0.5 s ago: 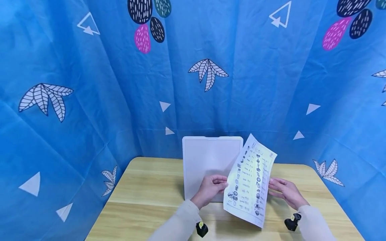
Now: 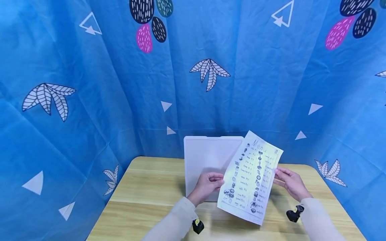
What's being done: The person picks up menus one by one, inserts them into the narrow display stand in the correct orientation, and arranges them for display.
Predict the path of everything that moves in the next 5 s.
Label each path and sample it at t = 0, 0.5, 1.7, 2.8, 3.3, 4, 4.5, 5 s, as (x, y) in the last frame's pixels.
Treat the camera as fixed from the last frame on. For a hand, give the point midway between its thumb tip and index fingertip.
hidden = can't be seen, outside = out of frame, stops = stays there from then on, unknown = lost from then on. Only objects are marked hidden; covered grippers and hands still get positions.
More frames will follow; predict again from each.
white paper menu sheet: (251, 177) (251, 175) (250, 165) (243, 156) (241, 151) (239, 141) (235, 131) (234, 123)
left hand: (223, 181) (220, 179) (215, 169) (208, 161) (205, 156) (202, 148) (197, 138) (195, 131)
right hand: (272, 170) (280, 159) (283, 148) (277, 140) (275, 133) (273, 124) (271, 112) (269, 104)

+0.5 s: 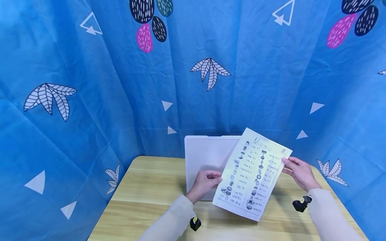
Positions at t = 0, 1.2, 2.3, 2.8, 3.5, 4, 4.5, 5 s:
white paper menu sheet: (252, 175) (251, 164) (244, 155) (241, 151) (239, 141) (235, 130) (234, 123) (231, 116)
left hand: (221, 179) (216, 169) (208, 160) (206, 156) (202, 147) (198, 138) (195, 131) (191, 124)
right hand: (281, 159) (284, 148) (278, 139) (275, 132) (274, 123) (271, 112) (270, 104) (267, 97)

